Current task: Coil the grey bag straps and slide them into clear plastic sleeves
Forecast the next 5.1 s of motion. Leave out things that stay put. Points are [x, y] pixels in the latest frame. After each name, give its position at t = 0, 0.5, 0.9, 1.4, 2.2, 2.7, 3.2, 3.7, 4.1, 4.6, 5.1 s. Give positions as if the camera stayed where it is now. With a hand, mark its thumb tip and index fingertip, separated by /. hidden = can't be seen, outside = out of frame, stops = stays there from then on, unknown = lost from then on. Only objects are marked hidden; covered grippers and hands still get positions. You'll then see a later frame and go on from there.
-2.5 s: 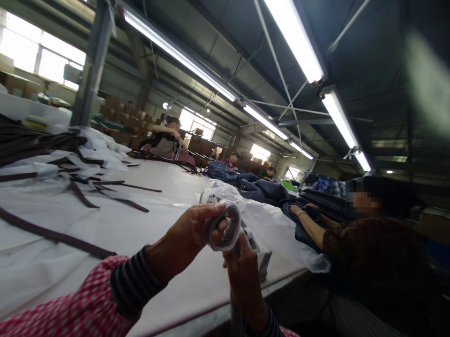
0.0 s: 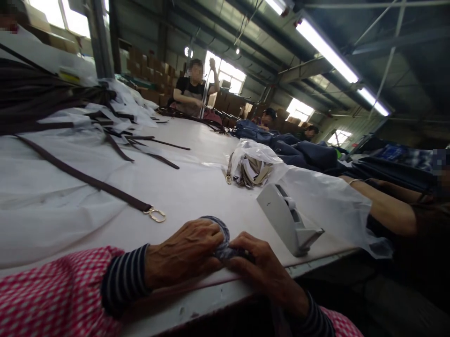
grey strap in clear plastic sleeve: [219, 238] [217, 237] [220, 241] [219, 241] [214, 229] [212, 236] [204, 235] [209, 223] stops
left hand: [220, 260]/[217, 253] [219, 260]/[228, 245] [214, 257]/[226, 235] [211, 259]/[225, 227] [211, 255]/[218, 236] [202, 248]/[212, 252] [188, 237]/[198, 247] [207, 239]/[209, 235] [204, 236]/[205, 237] [206, 239]/[211, 236] [208, 235]/[210, 236]
right hand: [228, 257]/[226, 255] [225, 254]/[219, 232] [223, 255]/[218, 234] [223, 256]/[219, 235] [212, 246]/[216, 244] [220, 252]/[216, 224] [210, 253]/[207, 229] [204, 244]/[206, 233] [209, 243]/[211, 228] [212, 245]/[209, 230] [225, 238]/[219, 226]

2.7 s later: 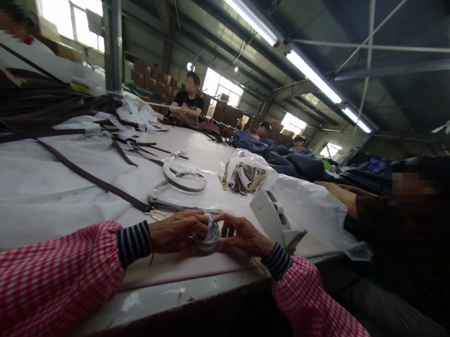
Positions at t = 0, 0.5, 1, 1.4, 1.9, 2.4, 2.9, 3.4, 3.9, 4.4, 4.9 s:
grey strap in clear plastic sleeve: [208, 233] [201, 233] [206, 222] stops
left hand: [200, 243]/[208, 246] [187, 233]/[196, 242] [204, 236]/[206, 232] [201, 233]/[202, 234] [203, 237]/[207, 234] [205, 234]/[206, 234] stops
right hand: [216, 248]/[213, 224] [206, 249]/[204, 228] [201, 241]/[203, 231] [206, 240]/[207, 227] [208, 242]/[206, 228] [220, 235]/[215, 225] [282, 214]/[282, 220] [258, 209]/[259, 215] [220, 220]/[217, 217] [278, 192]/[275, 197] [285, 213]/[282, 219]

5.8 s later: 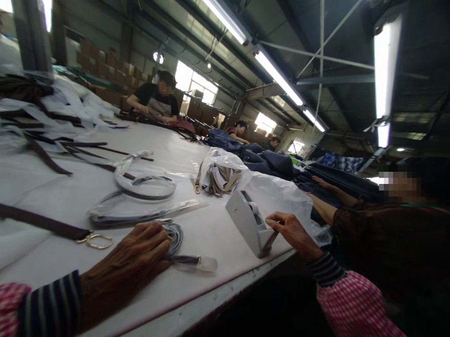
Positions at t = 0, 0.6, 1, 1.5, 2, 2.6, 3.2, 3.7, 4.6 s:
white paper band: hidden hidden hidden hidden hidden hidden [214, 183] [209, 202] [211, 202]
right hand: [269, 219]/[267, 224] [268, 217]/[268, 221] [230, 200]/[229, 207] [214, 177]/[217, 179] [214, 177]/[216, 180] [213, 183]/[215, 185] [212, 184]/[214, 183] [211, 212]/[212, 206] [215, 211]/[210, 213]

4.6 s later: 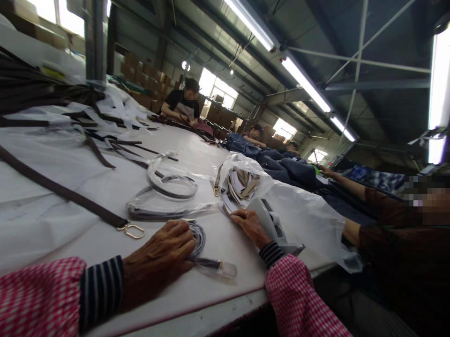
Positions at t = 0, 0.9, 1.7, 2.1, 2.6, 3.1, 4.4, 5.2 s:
grey strap in clear plastic sleeve: [195, 240] [195, 240] [195, 232] [195, 227] [185, 225] [188, 234] [208, 234] [202, 242]
white paper band: [229, 207] [235, 219] [232, 206] [233, 207] [229, 213] [196, 238] [210, 246] [209, 245]
white paper strips: [226, 201] [229, 211] hidden hidden hidden [235, 216] stops
left hand: [192, 256]/[193, 258] [190, 258]/[191, 258] [197, 248]/[187, 249] [205, 221]/[187, 233] [187, 207]/[192, 212] [193, 213]/[193, 221] [211, 243]/[198, 250] [205, 251]/[200, 252]
right hand: [233, 217]/[228, 218] [243, 231]/[254, 251] [237, 223]/[234, 220] [240, 221]/[235, 219] [234, 223]/[231, 232] [201, 242]/[207, 254] [214, 258]/[205, 263] [204, 259]/[206, 254]

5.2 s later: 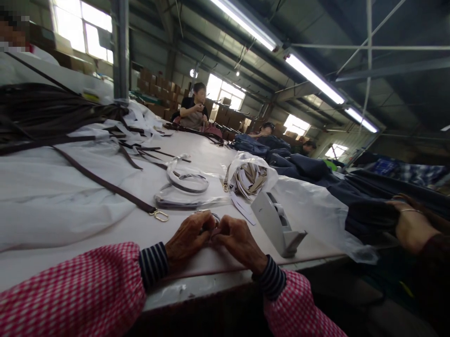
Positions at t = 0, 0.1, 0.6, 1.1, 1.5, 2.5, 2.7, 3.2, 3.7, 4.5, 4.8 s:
grey strap in clear plastic sleeve: [213, 225] [214, 226] [209, 225] [207, 223] [210, 221] [204, 218] [206, 218] [209, 223] [206, 220] [208, 213] [205, 213]
white paper band: [219, 227] [218, 227] [210, 232] [210, 230] [210, 228] [206, 219] [209, 224] [211, 228] [210, 224] [210, 216] [209, 215]
left hand: [215, 231]/[212, 232] [214, 230]/[210, 232] [212, 241]/[211, 236] [212, 240]/[212, 237] [213, 235]/[206, 235] [207, 220]/[200, 223] [206, 228]/[201, 228] [208, 233]/[205, 232] [208, 228]/[205, 227] [209, 219]/[203, 221] [209, 218]/[203, 221]
right hand: [215, 239]/[217, 235] [214, 239]/[215, 229] [210, 237]/[212, 238] [213, 233]/[212, 238] [217, 231]/[214, 236] [220, 234]/[211, 212] [267, 225]/[260, 216] [300, 227]/[299, 232] [307, 229]/[308, 233] [295, 251]/[302, 261] [226, 224]/[232, 235]

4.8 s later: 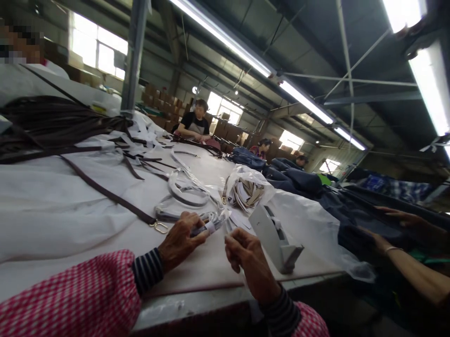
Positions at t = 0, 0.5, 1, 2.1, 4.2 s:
left hand: [209, 230]/[203, 234] [207, 229]/[201, 232] [205, 231]/[198, 235] [212, 226]/[200, 236] [164, 258]/[167, 263]
right hand: [227, 235]/[232, 247] [209, 224]/[214, 235] [208, 227]/[214, 239] [217, 232]/[217, 231] [214, 225]/[212, 231]

